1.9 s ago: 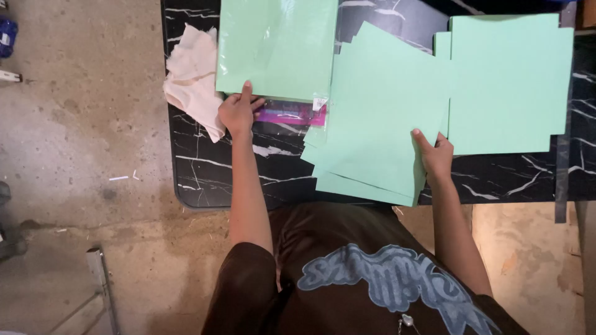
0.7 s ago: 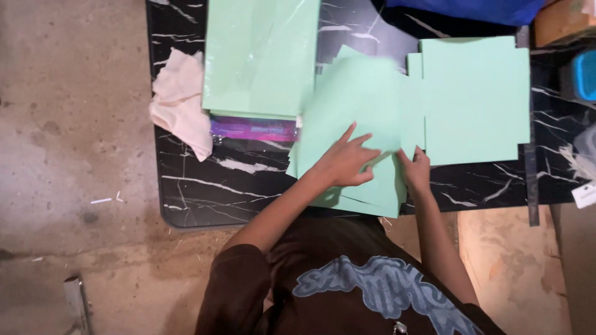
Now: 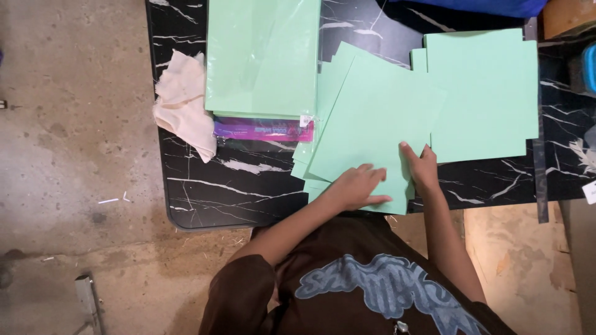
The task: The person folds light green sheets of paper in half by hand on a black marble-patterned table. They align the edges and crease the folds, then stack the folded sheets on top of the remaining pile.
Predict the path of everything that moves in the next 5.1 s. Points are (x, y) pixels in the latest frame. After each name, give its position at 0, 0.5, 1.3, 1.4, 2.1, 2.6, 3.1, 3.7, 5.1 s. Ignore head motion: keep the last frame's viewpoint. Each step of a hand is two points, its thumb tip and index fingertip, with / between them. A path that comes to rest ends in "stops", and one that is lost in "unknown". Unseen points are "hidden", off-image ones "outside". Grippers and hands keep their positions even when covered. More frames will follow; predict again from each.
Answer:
light green paper sheet: hidden (263, 42) (219, 147) (203, 157) (365, 136) (361, 134) (361, 134) (361, 134) hidden
light green paper sheet: hidden hidden hidden hidden hidden (248, 52) (247, 80) (296, 127) (378, 131)
left hand: (389, 199)/(378, 179) (236, 101)/(245, 119) (177, 179)/(165, 164) (188, 183)/(182, 187) (376, 177)/(374, 167) (217, 111)/(230, 125) (214, 146)/(219, 151) (334, 195)/(346, 164) (233, 115)/(234, 122)
right hand: (403, 143)/(406, 147) (398, 144)/(403, 145) (395, 146)/(401, 147) (395, 146)/(401, 147) (397, 152)/(399, 151) (395, 150)/(396, 149) (396, 152)/(397, 148) stops

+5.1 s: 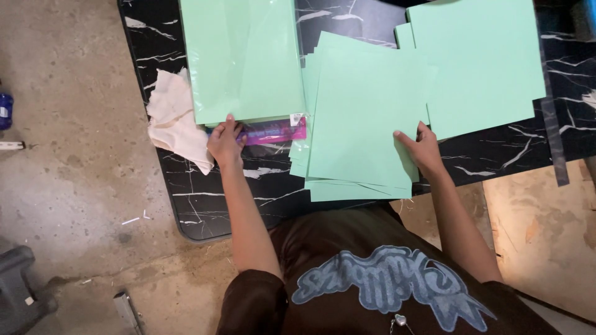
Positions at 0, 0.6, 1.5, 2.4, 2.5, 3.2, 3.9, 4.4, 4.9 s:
light green paper sheet: (242, 48) (243, 53) (242, 56) (224, 161) (262, 86) (356, 110) stops
light green paper sheet: hidden hidden hidden hidden hidden hidden (238, 41) (234, 75) (151, 194)
left hand: (229, 116)/(232, 122) (230, 124)/(222, 121) (225, 119)/(222, 117) (185, 183)/(184, 173) (297, 160)/(294, 137) (383, 178)/(389, 161) (224, 102)/(237, 118) (224, 143)/(230, 150) (128, 213)/(137, 221)
right hand: (395, 134)/(401, 129) (395, 132)/(400, 125) (394, 131)/(399, 125) (390, 131)/(398, 126) (392, 131)/(397, 124) (411, 118)/(399, 133) (394, 122)/(398, 120) stops

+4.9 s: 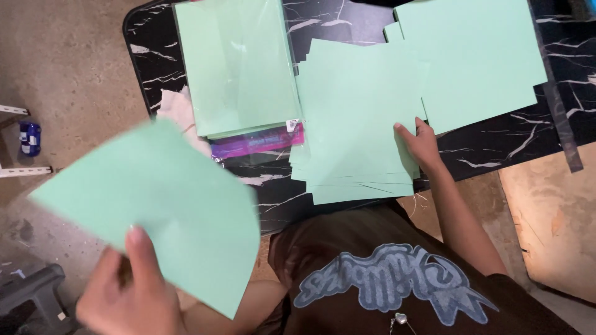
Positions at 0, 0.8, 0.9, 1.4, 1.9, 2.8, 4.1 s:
light green paper sheet: (158, 209) (363, 120) (359, 125) (363, 114) (363, 114) (363, 114) hidden
light green paper sheet: hidden hidden hidden (233, 64) (234, 61) (183, 177) (357, 113)
left hand: (135, 228)/(144, 235) (377, 176)/(376, 164) (364, 160)/(366, 148) (225, 129)/(235, 133) (232, 123)/(241, 130) (194, 201)/(186, 193) (227, 122)/(243, 135)
right hand: (396, 125)/(399, 125) (401, 123)/(402, 125) (389, 133)/(399, 125) (396, 126)/(395, 127) (396, 125)/(397, 125) (399, 126)/(406, 123) (405, 122)/(418, 123)

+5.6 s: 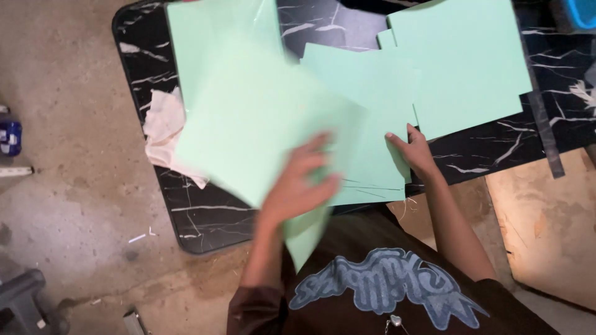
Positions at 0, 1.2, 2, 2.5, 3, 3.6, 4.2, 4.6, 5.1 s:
stack of light green paper sheets: (363, 128) (395, 120) (405, 117) (405, 74) (409, 54) (390, 47) (395, 39) (389, 60) (374, 32)
left hand: (335, 182)/(334, 160) (347, 144)/(335, 122) (348, 140)/(341, 131) (348, 112)/(336, 100) (345, 78)/(332, 72) (335, 78)/(322, 73) (334, 78)/(324, 74) (330, 89)/(304, 76) (325, 95)/(312, 97)
right hand: (388, 134)/(390, 131) (441, 138)/(446, 108) (443, 131)/(440, 124) (440, 101)/(443, 82) (450, 72)/(442, 62) (436, 65)/(436, 56) (438, 56)/(437, 46) (433, 83)/(437, 68) (405, 81)/(410, 69)

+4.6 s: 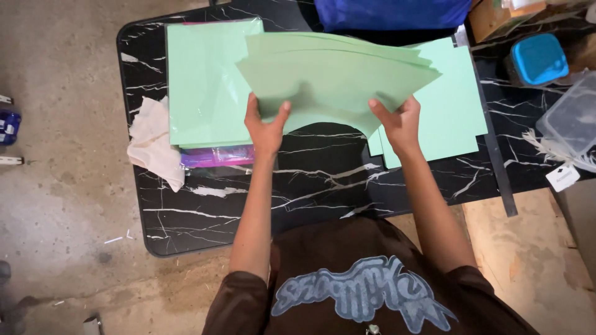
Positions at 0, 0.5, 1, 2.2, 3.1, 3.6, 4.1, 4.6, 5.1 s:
stack of light green paper sheets: (335, 79) (325, 57) (335, 164) (352, 152) (365, 102) (353, 111) (357, 115) (356, 117) (345, 120)
left hand: (287, 102)/(265, 89) (285, 108)/(275, 110) (274, 129)/(263, 111) (300, 142)/(269, 114) (315, 127)/(301, 126) (301, 122)/(288, 109) (292, 152)/(288, 140) (289, 155)/(286, 148) (291, 156)/(288, 149)
right hand: (371, 101)/(379, 90) (353, 100)/(360, 91) (355, 129)/(364, 105) (391, 141)/(392, 117) (394, 113)/(403, 101) (383, 113)/(391, 100) (404, 106)/(403, 105) (404, 110)/(407, 103) (386, 124)/(392, 115)

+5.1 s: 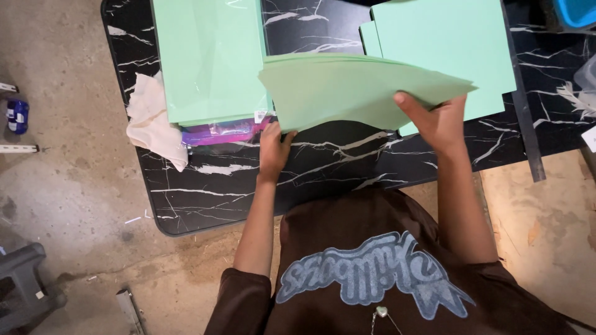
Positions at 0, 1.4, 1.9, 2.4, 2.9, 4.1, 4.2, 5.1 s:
stack of light green paper sheets: (354, 91) (347, 71) (365, 59) (361, 97) (356, 92) (355, 84) (354, 83) (336, 109)
left hand: (296, 133)/(293, 125) (263, 93)/(271, 80) (308, 99)/(300, 82) (300, 94)/(280, 75) (273, 84)/(281, 78) (303, 113)/(290, 97) (304, 113)/(289, 101) (302, 153)/(294, 142)
right hand: (399, 95)/(406, 83) (362, 103)/(381, 83) (378, 89)/(386, 84) (426, 107)/(439, 48) (462, 75)/(422, 65) (377, 103)/(380, 100) (376, 103)/(378, 104) (371, 145)/(370, 139)

